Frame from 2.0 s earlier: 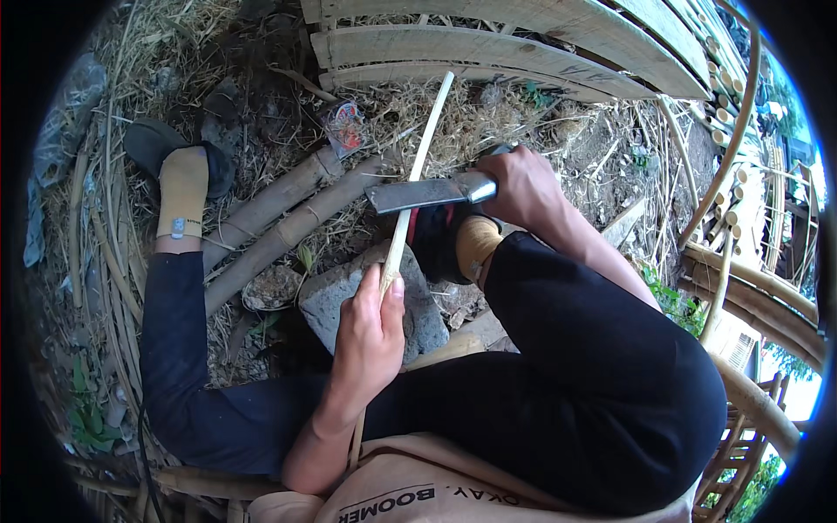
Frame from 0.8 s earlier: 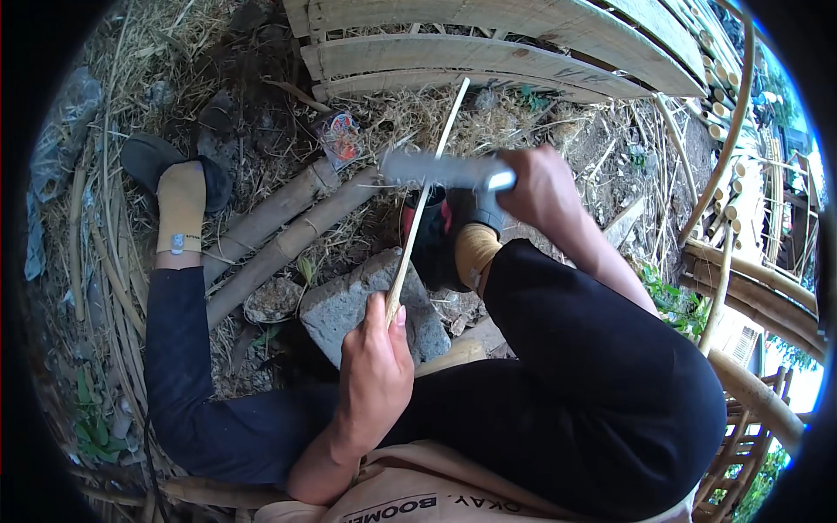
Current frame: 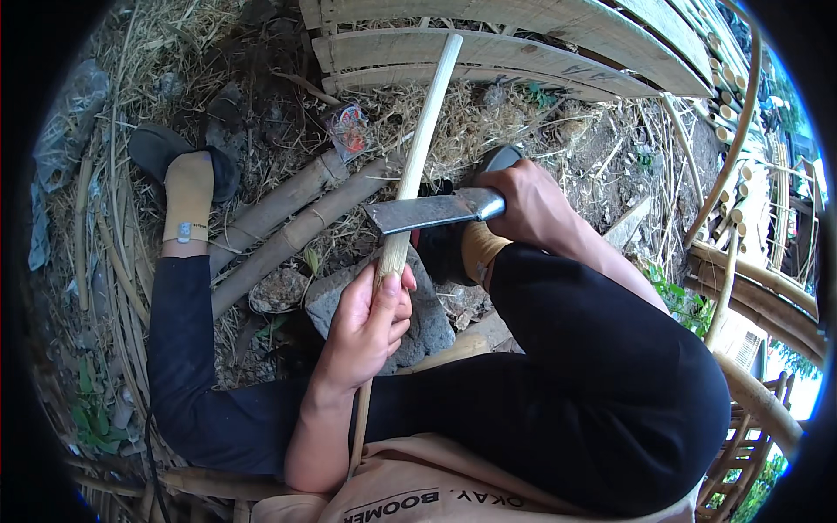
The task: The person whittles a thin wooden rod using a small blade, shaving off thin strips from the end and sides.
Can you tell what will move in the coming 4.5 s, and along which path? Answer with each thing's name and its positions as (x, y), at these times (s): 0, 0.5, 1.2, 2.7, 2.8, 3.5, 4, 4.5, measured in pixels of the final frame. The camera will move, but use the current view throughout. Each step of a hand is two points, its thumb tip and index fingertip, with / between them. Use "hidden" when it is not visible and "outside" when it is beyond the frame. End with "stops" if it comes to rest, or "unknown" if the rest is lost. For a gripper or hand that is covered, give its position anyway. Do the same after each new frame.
thin pale bamboo rod: (394, 255) (418, 272) (404, 254) (389, 265) (395, 266) (414, 271) (413, 273) (421, 275)
broad steel knife: (447, 209) (524, 113) (465, 181) (505, 138) (486, 172) (526, 119) (459, 217) (508, 139)
left hand: (396, 271)/(413, 289) (422, 286)/(432, 303) (406, 272)/(413, 284) (392, 280)/(408, 293) (398, 275)/(416, 290) (413, 288)/(427, 303) (414, 287)/(432, 302) (414, 293)/(432, 314)
right hand: (493, 211)/(482, 196) (538, 143)/(536, 139) (493, 185)/(492, 170) (508, 165)/(514, 157) (490, 187)/(491, 174) (532, 132)/(536, 132) (480, 202)/(488, 190) (522, 156)/(522, 151)

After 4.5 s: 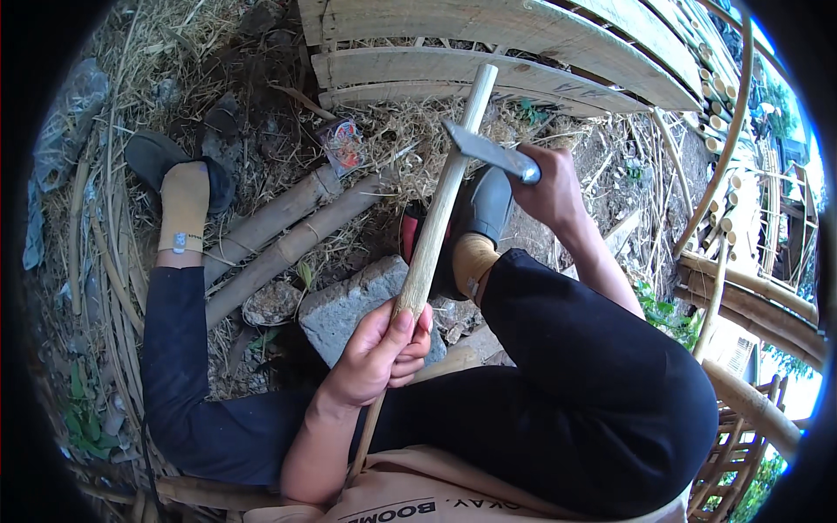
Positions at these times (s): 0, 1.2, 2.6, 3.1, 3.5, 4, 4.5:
thin pale bamboo rod: (415, 290) (396, 268) (404, 278) (410, 286) (423, 291) (402, 278) (396, 281)
broad steel knife: (500, 156) (442, 251) (445, 238) (455, 206) (502, 132) (439, 226) (440, 221)
left hand: (408, 307)/(425, 327) (384, 297)/(411, 271) (407, 289)/(413, 305) (415, 299)/(422, 313) (419, 305)/(427, 321) (393, 287)/(410, 305) (388, 291)/(405, 317)
right hand: (513, 173)/(513, 168) (476, 233)/(473, 219) (470, 229)/(469, 214) (477, 207)/(474, 189) (523, 159)/(524, 153) (467, 218)/(466, 199) (475, 196)/(474, 180)

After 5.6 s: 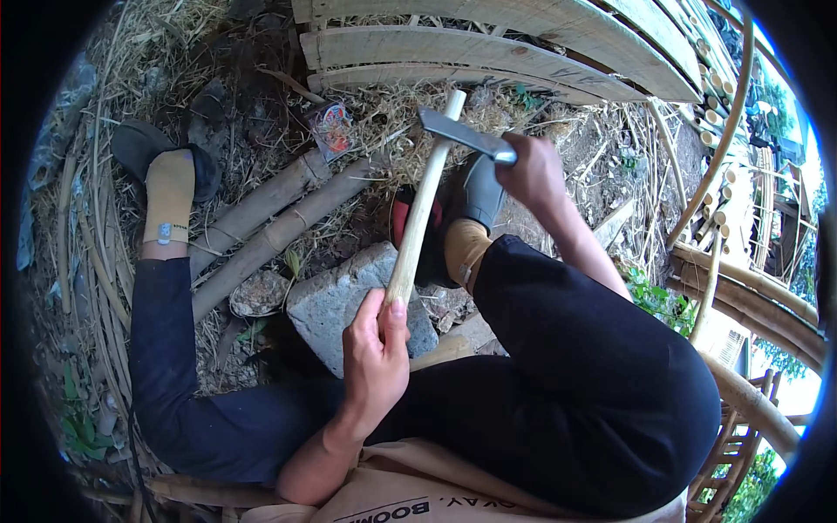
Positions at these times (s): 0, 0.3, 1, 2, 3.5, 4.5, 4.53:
thin pale bamboo rod: (400, 288) (397, 278) (397, 271) (385, 276) stops
broad steel knife: (476, 141) (465, 183) (470, 136) (474, 125) (422, 209) (430, 163) (442, 143)
left hand: (399, 300)/(402, 315) (396, 286)/(404, 305) (400, 279)/(400, 297) (385, 287)/(391, 298) (384, 286)/(384, 297) (391, 287)/(393, 302) (391, 289)/(394, 303)
right hand: (500, 161)/(499, 151) (485, 189)/(487, 180) (492, 155)/(488, 144) (502, 147)/(498, 135) (454, 209)/(456, 188) (471, 171)/(465, 156) (480, 159)/(475, 147)

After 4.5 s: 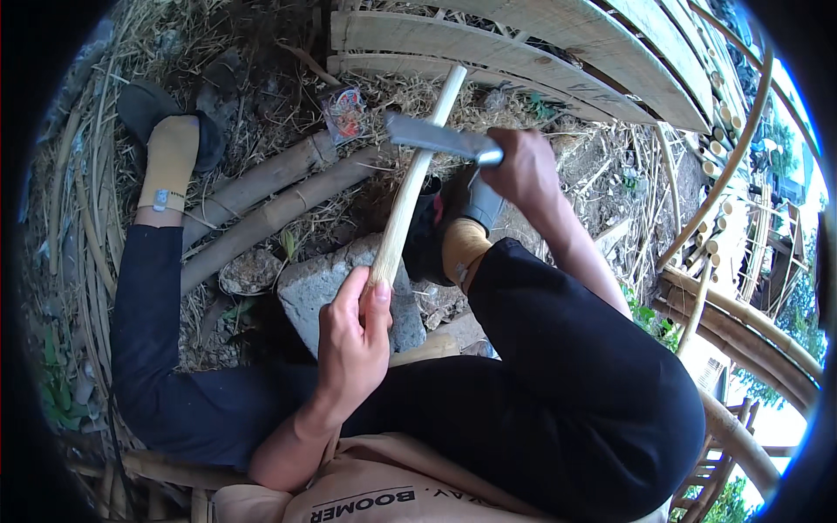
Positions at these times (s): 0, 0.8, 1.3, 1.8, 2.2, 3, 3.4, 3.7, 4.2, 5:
thin pale bamboo rod: (383, 271) (395, 263) (415, 274) (394, 264) (383, 255) (398, 258) (359, 245) (373, 255) (367, 258) (364, 250)
broad steel knife: (454, 143) (434, 203) (525, 122) (435, 219) (437, 196) (450, 184) (399, 177) (419, 191) (470, 124) (422, 185)
left hand: (390, 281)/(390, 296) (381, 268)/(402, 298) (393, 283)/(413, 310) (381, 269)/(398, 295) (372, 268)/(390, 296) (384, 279)/(397, 300) (347, 263)/(369, 285) (358, 271)/(378, 293) (353, 274)/(375, 297) (352, 262)/(374, 288)
right hand: (489, 163)/(486, 150) (470, 205)/(462, 184) (521, 147)/(529, 151) (467, 216)/(463, 194) (472, 181)/(475, 166) (476, 189)/(477, 172) (451, 200)/(459, 180) (452, 189)/(453, 169) (483, 148)/(486, 138) (450, 171)/(458, 164)

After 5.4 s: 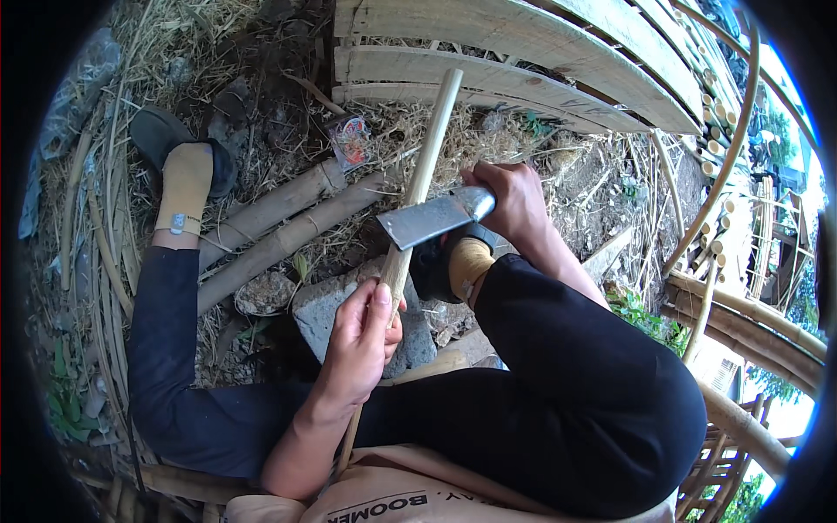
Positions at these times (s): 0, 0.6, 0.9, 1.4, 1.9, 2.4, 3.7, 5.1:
thin pale bamboo rod: (395, 272) (393, 270) (407, 278) (396, 282) (408, 286) (412, 289) (399, 289) (395, 283)
broad steel knife: (446, 213) (436, 210) (478, 186) (449, 202) (451, 217) (485, 163) (459, 229) (443, 226)
left hand: (381, 284)/(400, 307) (382, 285)/(400, 308) (391, 292)/(411, 310) (390, 297)/(402, 319) (390, 295)/(412, 319) (396, 300)/(416, 326) (413, 311)/(401, 317) (397, 299)/(401, 306)
right hand: (463, 183)/(478, 188) (464, 190)/(470, 183) (491, 196)/(494, 188) (474, 186)/(481, 183) (476, 218)/(477, 206) (505, 184)/(508, 182) (469, 200)/(488, 212) (481, 229)/(486, 214)

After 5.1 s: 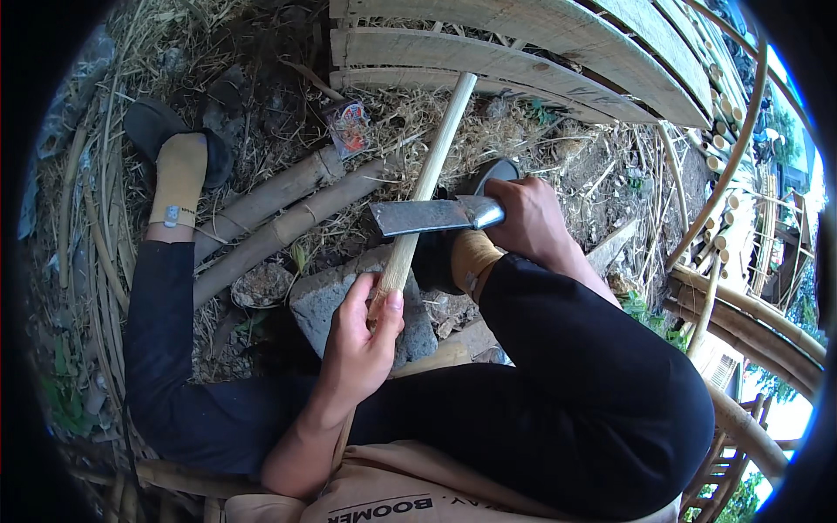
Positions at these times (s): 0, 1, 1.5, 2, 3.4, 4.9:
thin pale bamboo rod: (396, 275) (399, 276) (397, 280) (391, 284) (362, 263) (363, 243)
broad steel knife: (447, 214) (448, 227) (446, 227) (444, 223) (442, 211) (404, 210)
left hand: (398, 291)/(402, 298) (382, 264)/(404, 301) (387, 269)/(402, 295) (388, 270)/(396, 290) (370, 262)/(386, 271) (368, 243)/(384, 258)
right hand: (487, 218)/(491, 203) (486, 225)/(487, 210) (485, 225)/(489, 211) (483, 223)/(487, 208) (466, 231)/(473, 211) (456, 215)/(456, 200)

